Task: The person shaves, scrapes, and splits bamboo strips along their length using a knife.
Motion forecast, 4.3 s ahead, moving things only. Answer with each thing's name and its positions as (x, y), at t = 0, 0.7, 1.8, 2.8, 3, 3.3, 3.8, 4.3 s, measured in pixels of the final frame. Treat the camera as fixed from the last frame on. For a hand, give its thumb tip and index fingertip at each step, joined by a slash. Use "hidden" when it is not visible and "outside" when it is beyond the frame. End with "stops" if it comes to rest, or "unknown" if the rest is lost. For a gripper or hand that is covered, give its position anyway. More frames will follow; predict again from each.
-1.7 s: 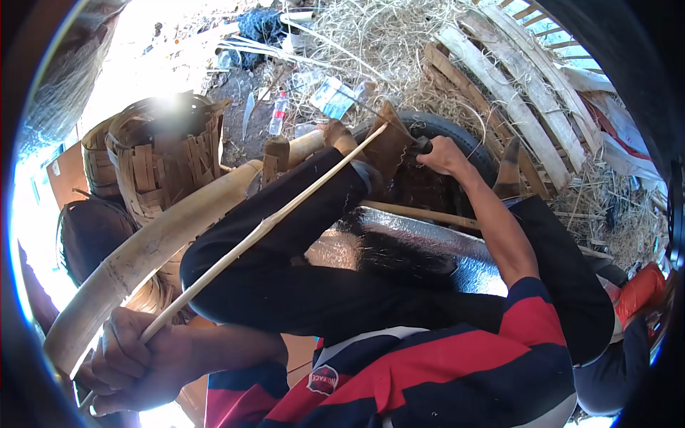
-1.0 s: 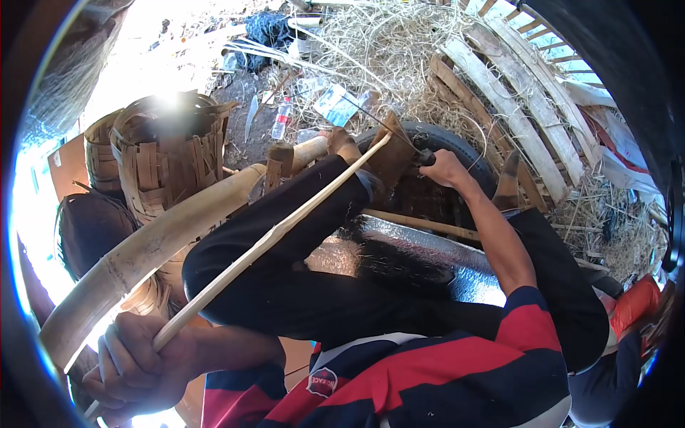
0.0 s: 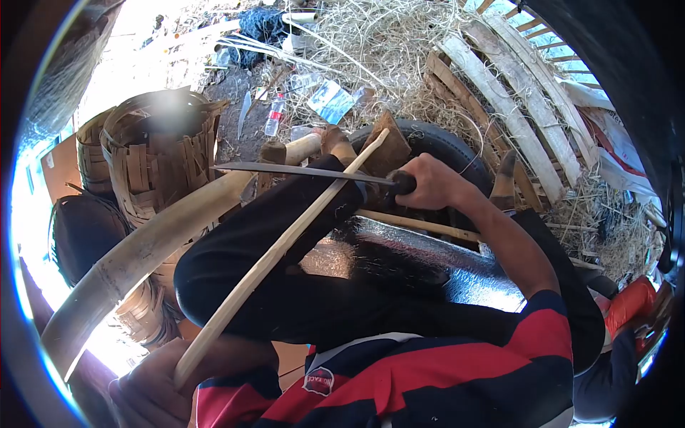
long thin bamboo strip: (270, 259) (263, 252) (253, 240) (232, 231) (235, 235) (235, 233) (237, 230) (232, 227)
long knife with dark handle: (326, 173) (359, 163) (315, 154) (326, 171) (363, 122) (288, 163) (363, 148) (388, 129)
left hand: outside/(152, 422) (125, 417)/(137, 407) unknown
right hand: (401, 198)/(403, 189) (398, 191)/(402, 186) (373, 199)/(370, 190) (351, 205)/(354, 197) (393, 171)/(397, 171) (353, 200)/(355, 191) (389, 177)/(393, 173) (411, 173)/(417, 171)

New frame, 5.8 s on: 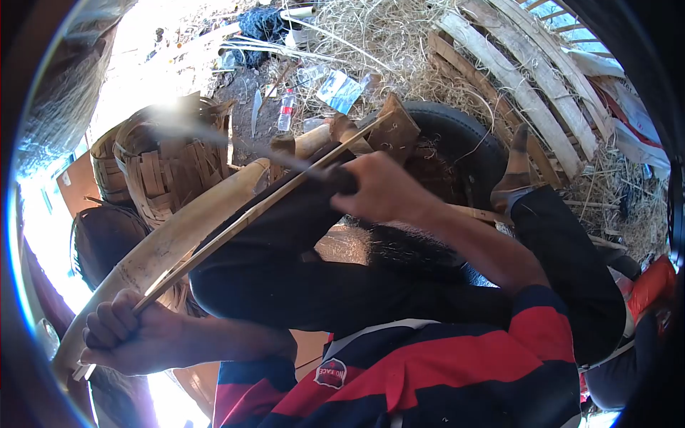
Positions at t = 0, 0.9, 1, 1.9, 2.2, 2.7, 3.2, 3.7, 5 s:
long thin bamboo strip: (241, 223) (239, 218) (229, 220) (227, 258) (244, 259) (243, 256) (245, 263) (263, 244) (259, 236)
long knife with dark handle: (273, 156) (280, 150) (244, 177) (223, 186) (215, 211) (257, 175) (269, 174) (293, 159) (314, 129)
left hand: (83, 354)/(115, 348) (81, 346)/(113, 337) (84, 345)/(111, 331) (136, 400)/(156, 381) (155, 398)/(176, 382) (146, 392)/(172, 380) (158, 402)/(179, 391) (151, 390)/(176, 380) (149, 378)/(173, 373)
right hand: (338, 203)/(341, 192) (346, 194)/(349, 181) (330, 212)/(331, 197) (294, 247)/(298, 234) (304, 250)/(309, 240) (332, 226)/(341, 217) (346, 219)/(354, 213) (358, 199)/(366, 193) (370, 168)/(374, 163)

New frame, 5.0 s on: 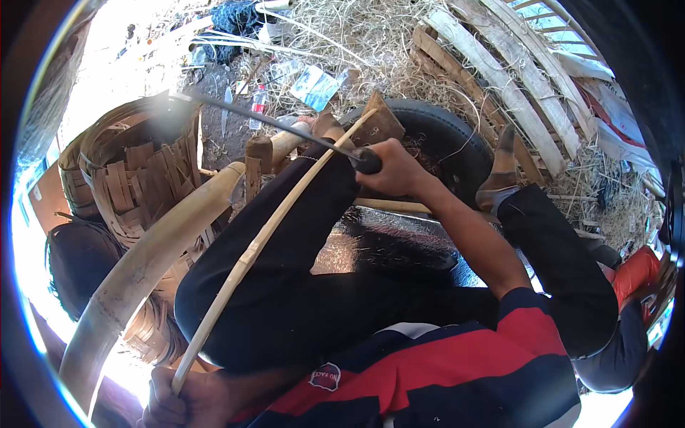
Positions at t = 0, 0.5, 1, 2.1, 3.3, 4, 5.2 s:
long thin bamboo strip: (246, 260) (246, 255) (237, 258) (236, 258) (241, 250) (274, 384) (254, 399)
long knife with dark handle: (298, 132) (374, 108) (319, 110) (344, 139) (380, 116) (415, 119) (414, 108)
left hand: outside/(181, 424) (152, 425)/(174, 417) (147, 424)/(169, 418) outside/(178, 427) outside outside outside
right hand: (361, 175)/(364, 168) (395, 155)/(403, 155) (362, 161)/(373, 164) (358, 173)/(363, 165) (408, 169)/(413, 162) (457, 171)/(461, 161) outside

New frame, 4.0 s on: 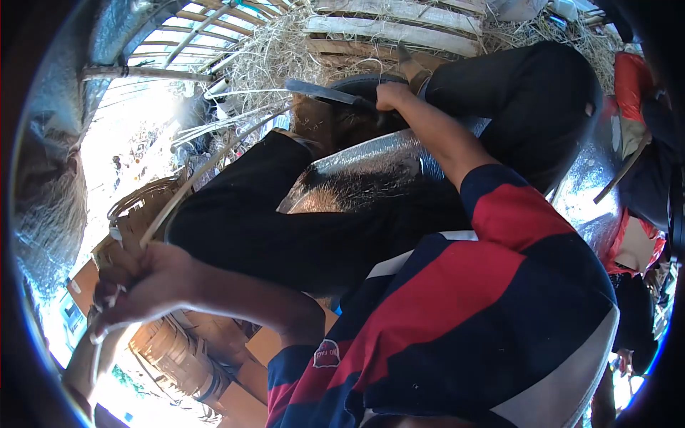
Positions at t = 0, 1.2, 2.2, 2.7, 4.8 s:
long thin bamboo strip: (182, 193) (176, 233) (188, 234) (193, 191) hidden
left hand: (96, 337)/(113, 285) (85, 314)/(109, 283) (95, 311)/(115, 293) (95, 309)/(113, 274) unknown
right hand: (382, 104)/(383, 97) outside (299, 425)/(309, 411) (153, 263)/(180, 278) unknown

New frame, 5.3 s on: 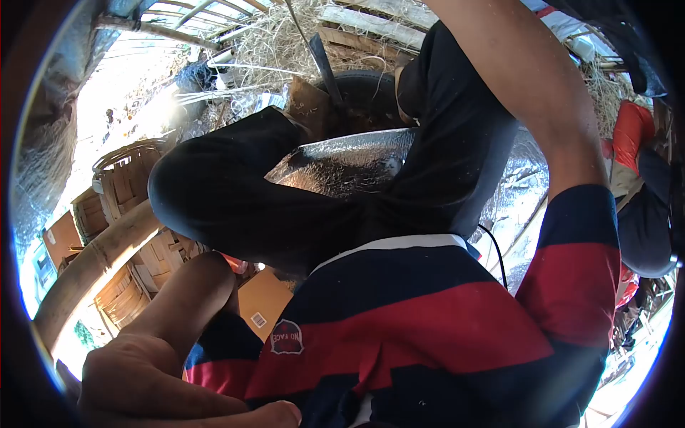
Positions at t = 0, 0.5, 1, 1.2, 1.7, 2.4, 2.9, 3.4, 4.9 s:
long thin bamboo strip: hidden outside outside outside hidden hidden hidden hidden (125, 73)

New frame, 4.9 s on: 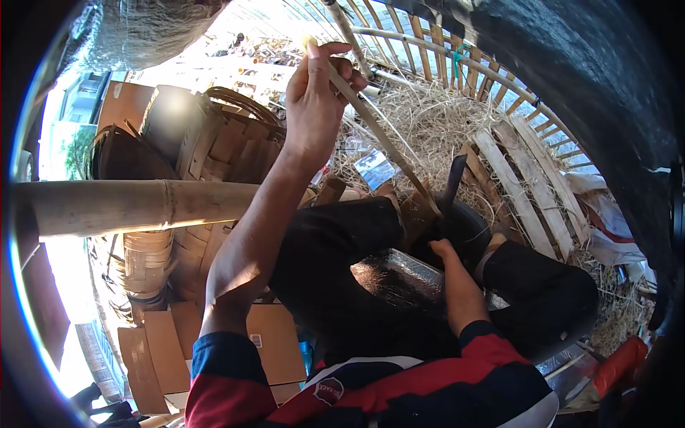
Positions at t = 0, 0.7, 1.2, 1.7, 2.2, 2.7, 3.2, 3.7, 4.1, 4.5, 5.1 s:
long thin bamboo strip: (353, 102) (368, 90) (321, 129) (328, 163) (320, 163) (324, 207) (320, 226) (327, 221) (327, 223) (326, 222) (324, 218)
long knife with dark handle: (449, 196) (448, 200) (478, 215) (456, 186) (389, 180) (342, 192) (395, 206) (377, 197) (354, 198) (423, 203) (424, 203)
left hand: (313, 48)/(350, 49) (343, 43)/(343, 32) (251, 61)/(251, 58) (249, 73)/(259, 119) (223, 99)/(238, 138) (205, 178)/(230, 211) (199, 216)/(228, 245) (203, 214)/(234, 242) (204, 213)/(233, 241) (206, 206)/(236, 238) (206, 194)/(236, 227)
right hand: (427, 244)/(438, 244) (437, 230)/(437, 230) (468, 239)/(467, 239) (445, 227)/(449, 227) (401, 245)/(411, 239) (364, 264)/(378, 248) (400, 252)/(404, 246) (398, 249)/(401, 241) (392, 259)/(397, 247) (430, 242)/(436, 240) (436, 242)/(442, 239)

